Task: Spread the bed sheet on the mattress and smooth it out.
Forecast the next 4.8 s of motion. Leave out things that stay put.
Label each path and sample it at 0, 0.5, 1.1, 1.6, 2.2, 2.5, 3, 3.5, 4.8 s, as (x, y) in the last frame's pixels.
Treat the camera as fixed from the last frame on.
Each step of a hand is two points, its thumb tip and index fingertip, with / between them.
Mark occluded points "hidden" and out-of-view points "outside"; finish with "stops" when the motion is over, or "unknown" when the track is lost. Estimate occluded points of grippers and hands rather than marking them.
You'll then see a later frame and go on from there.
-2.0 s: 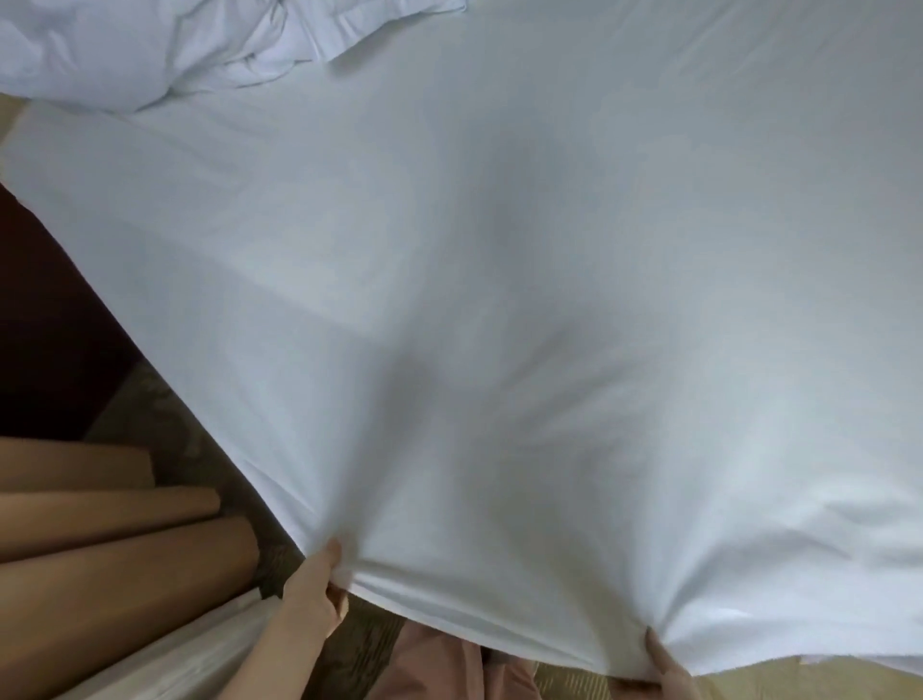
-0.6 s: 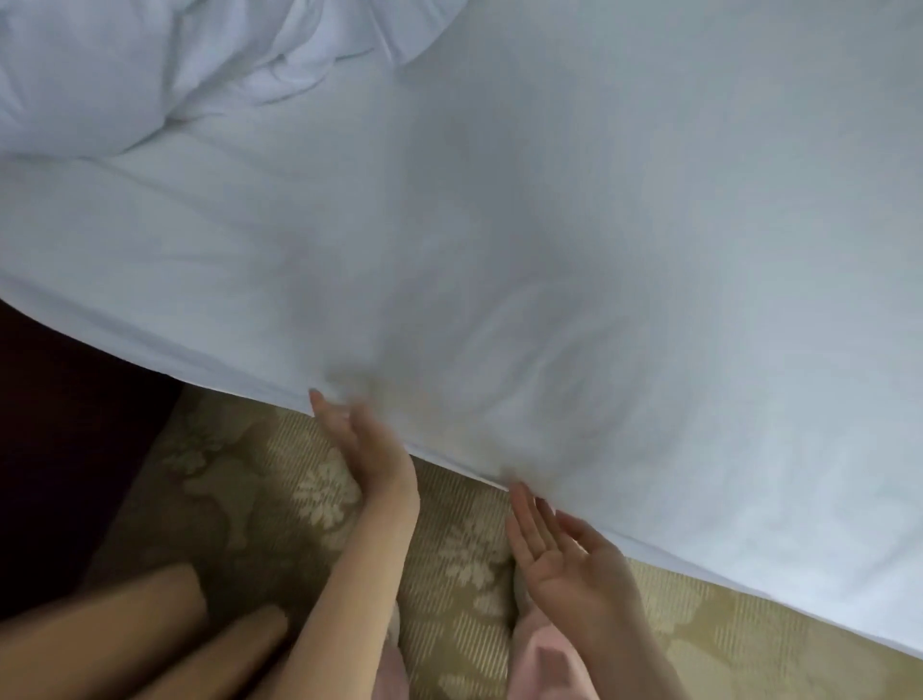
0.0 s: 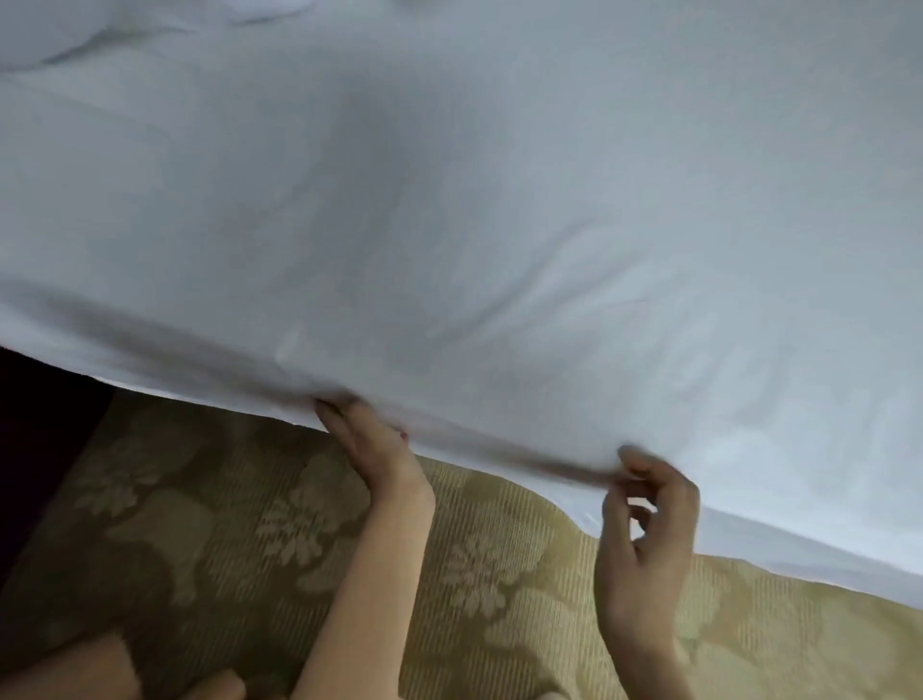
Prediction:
white bed sheet: (505, 231) (474, 303) (457, 292) (436, 294) (386, 286) (400, 282) (484, 296) (622, 314) (794, 395)
left hand: (348, 400)/(332, 380) (401, 430)/(417, 425) (376, 419)/(415, 417) (351, 417)/(402, 409) (230, 393)/(274, 372) (233, 385)/(258, 367) (275, 385)/(252, 383) (574, 488)/(590, 484) (699, 527)/(720, 518)
right hand: (622, 486)/(632, 443) (533, 481)/(520, 460) unknown

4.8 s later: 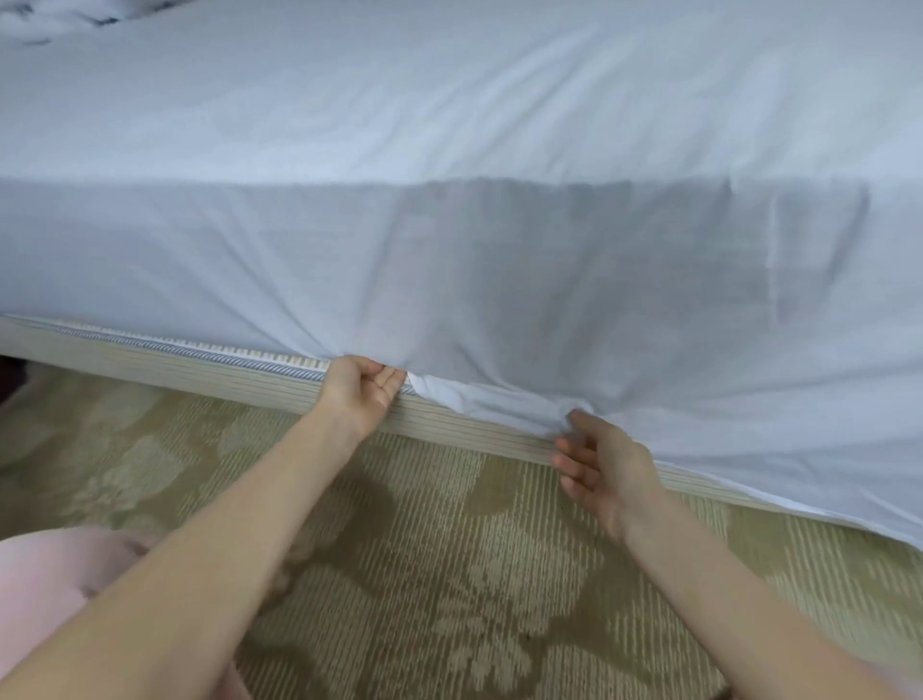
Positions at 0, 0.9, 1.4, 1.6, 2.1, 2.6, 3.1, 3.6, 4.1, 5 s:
white bed sheet: (476, 209) (471, 212) (428, 204) (442, 208) (476, 208) (500, 225) (508, 225) (524, 229) (563, 213) outside
left hand: (383, 376)/(389, 350) (390, 400)/(411, 388) (386, 388)/(410, 376) (342, 367)/(386, 367) (371, 348)/(411, 332) (404, 382)/(448, 389) (475, 359)/(493, 336) (475, 344)/(500, 308) (569, 388)/(594, 390) (662, 403)/(660, 387)
right hand: (566, 417)/(562, 428) (629, 389)/(615, 415) (661, 395)/(641, 437) (661, 397)/(641, 432) (641, 419)/(666, 403) (659, 399)/(674, 361) (659, 380)/(643, 336) (663, 378)/(651, 338) (766, 441)/(754, 441) outside

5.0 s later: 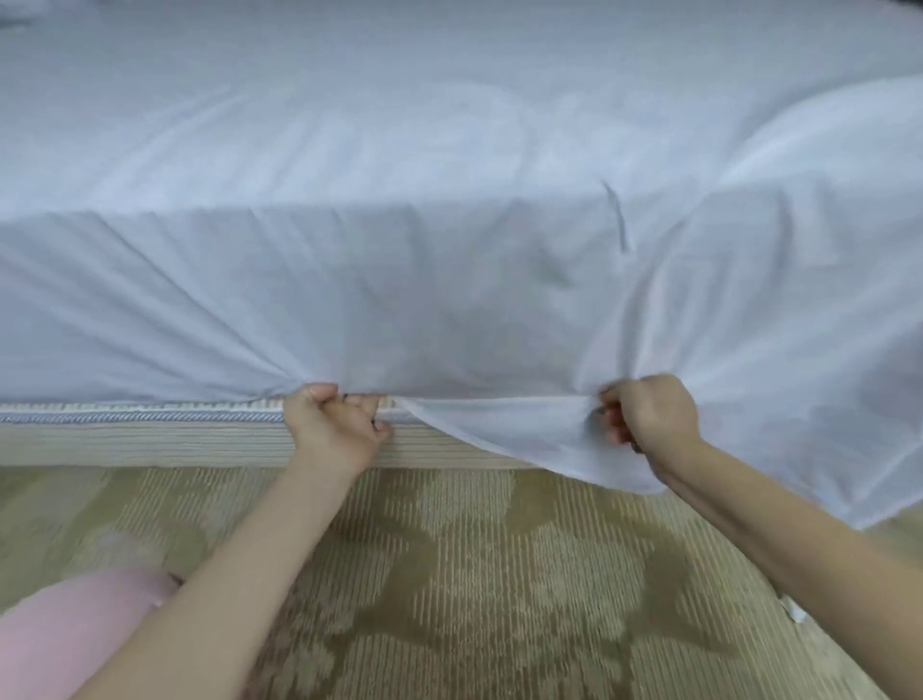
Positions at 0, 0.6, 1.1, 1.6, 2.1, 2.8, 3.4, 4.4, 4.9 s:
white bed sheet: (490, 217) (497, 229) (477, 218) (520, 223) (552, 217) (571, 210) (598, 212) (613, 215) (634, 224)
left hand: (344, 385)/(346, 373) (354, 405)/(368, 375) (405, 380)/(423, 351) (432, 381)/(474, 369) (470, 360)/(521, 357) (494, 332)/(531, 309) (586, 401)/(623, 400) (613, 390)/(628, 388) (615, 393)/(621, 385)
right hand: (612, 400)/(607, 418) (624, 386)/(658, 417) (645, 406)/(674, 426) (689, 388)/(665, 382) (725, 357)/(696, 329) (730, 343)/(685, 315) (815, 335)/(824, 371) (784, 393)/(817, 411) (816, 370)/(862, 398)

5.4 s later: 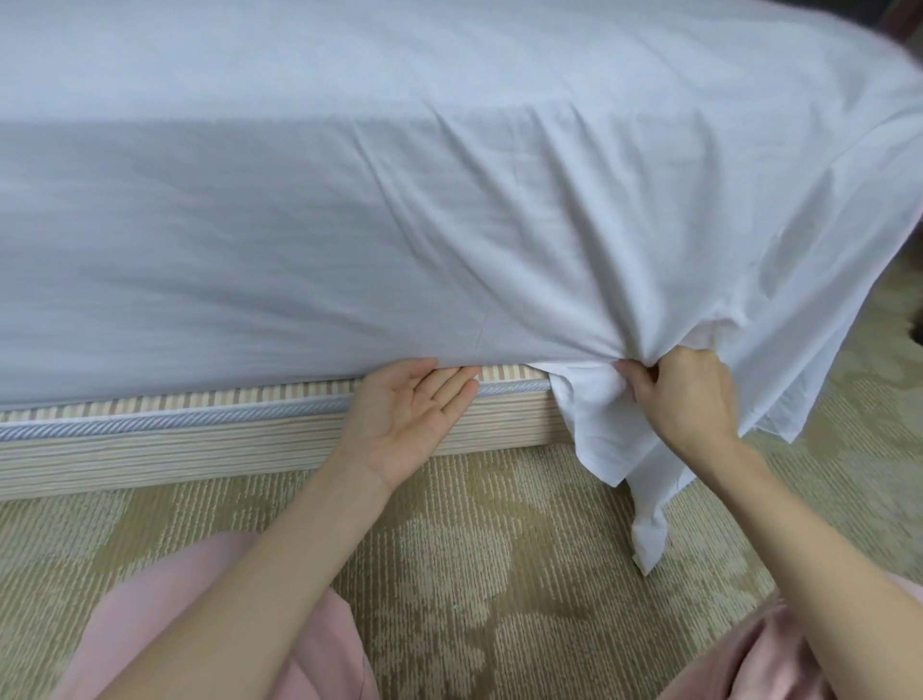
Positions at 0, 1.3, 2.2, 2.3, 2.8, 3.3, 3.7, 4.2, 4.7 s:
white bed sheet: (461, 188) (382, 163) (659, 130) (657, 126) (637, 145) (585, 185) (612, 180) (597, 193) (590, 185)
left hand: (449, 370)/(463, 350) (465, 362)/(475, 338) (536, 349)/(553, 328) (532, 355)/(546, 329) (529, 356)/(538, 330) (540, 350)/(537, 326) (589, 348)/(569, 330) (617, 357)/(629, 349) (643, 335)/(638, 325)
right hand: (623, 355)/(654, 383) (733, 234)/(721, 281) (896, 224)/(872, 277) outside/(907, 258) (908, 264)/(889, 295) (791, 319)/(855, 334) (788, 324)/(847, 339) (758, 369)/(746, 385) (771, 329)/(810, 351)

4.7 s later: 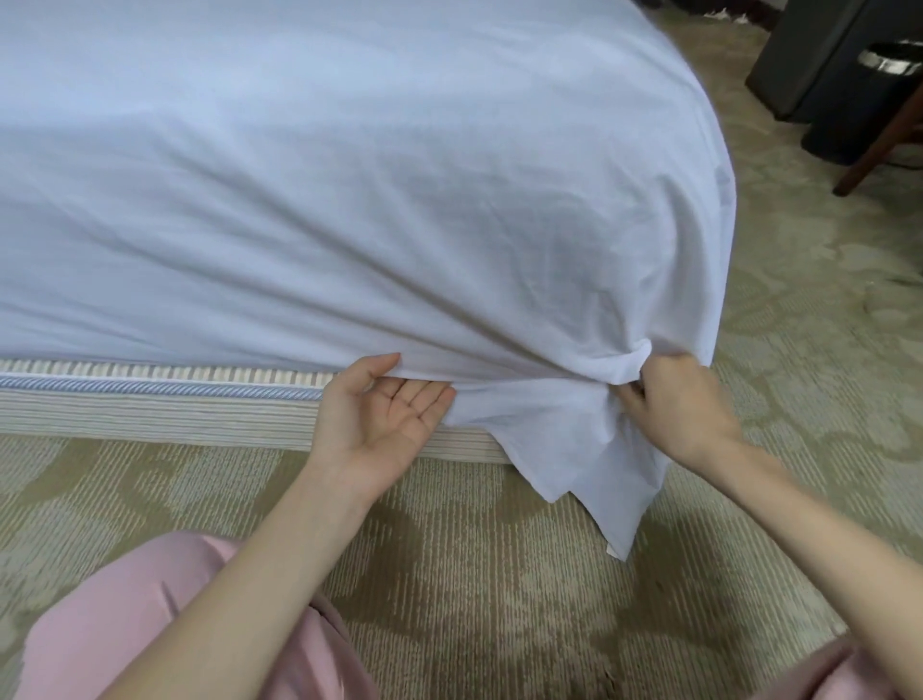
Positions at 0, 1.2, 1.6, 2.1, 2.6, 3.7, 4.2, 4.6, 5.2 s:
white bed sheet: (375, 195) (331, 170) (308, 163) (296, 166) (327, 173) (311, 146) (268, 120) (233, 131) (239, 133)
left hand: (412, 358)/(427, 346) (385, 305)/(454, 297) (386, 305)/(456, 302) (404, 344)/(447, 357) (386, 353)/(451, 352) (417, 340)/(446, 314) (480, 401)/(514, 395) (475, 364)/(507, 358) (419, 204)/(420, 203)
right hand: (617, 368)/(646, 399) (595, 288)/(611, 304) (722, 167)/(725, 226) (799, 150)/(775, 223) (558, 392)/(551, 354) (790, 214)/(794, 188) (695, 193)/(729, 179) (736, 221)/(740, 253) (610, 232)/(636, 245)

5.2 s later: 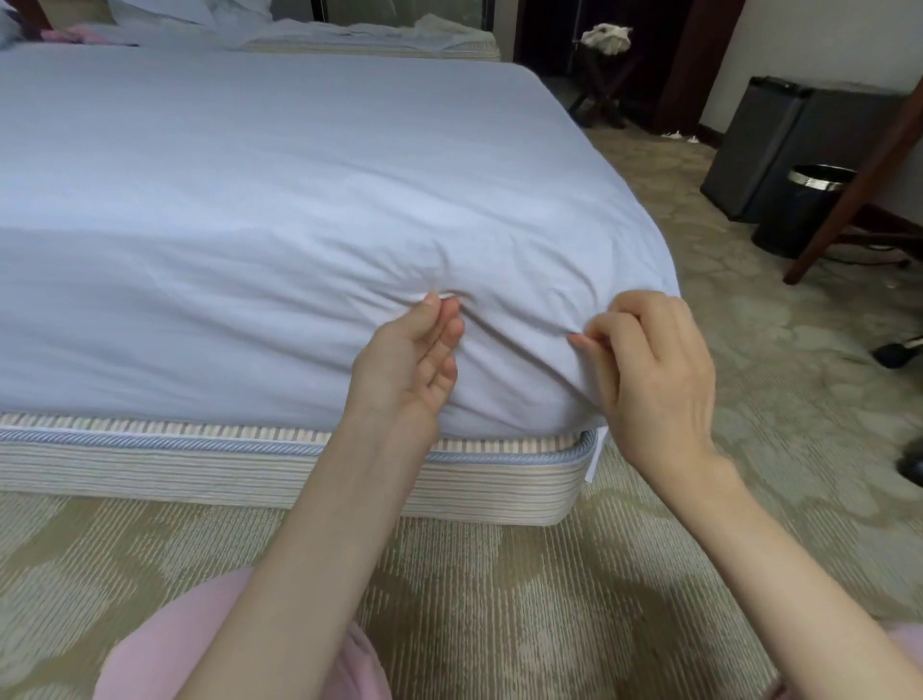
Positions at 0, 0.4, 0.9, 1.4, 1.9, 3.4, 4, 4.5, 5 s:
white bed sheet: (317, 245) (326, 243) (338, 246) (353, 251) (355, 264) (383, 251) (422, 274) (414, 272) (398, 270)
left hand: (444, 296)/(445, 295) (426, 382)/(425, 387) (395, 396)/(399, 400) (413, 419)/(418, 430) (405, 435)/(411, 443) (600, 448)/(618, 433) (667, 432)/(637, 419) (530, 403)/(526, 437) (533, 404)/(525, 434)
right hand: (588, 319)/(608, 329) (588, 343)/(605, 352) (567, 373)/(575, 383) (524, 455)/(533, 448) (539, 427)/(529, 425) (664, 420)/(669, 427) (583, 494)/(583, 502) (591, 459)/(617, 469) (582, 418)/(597, 430)

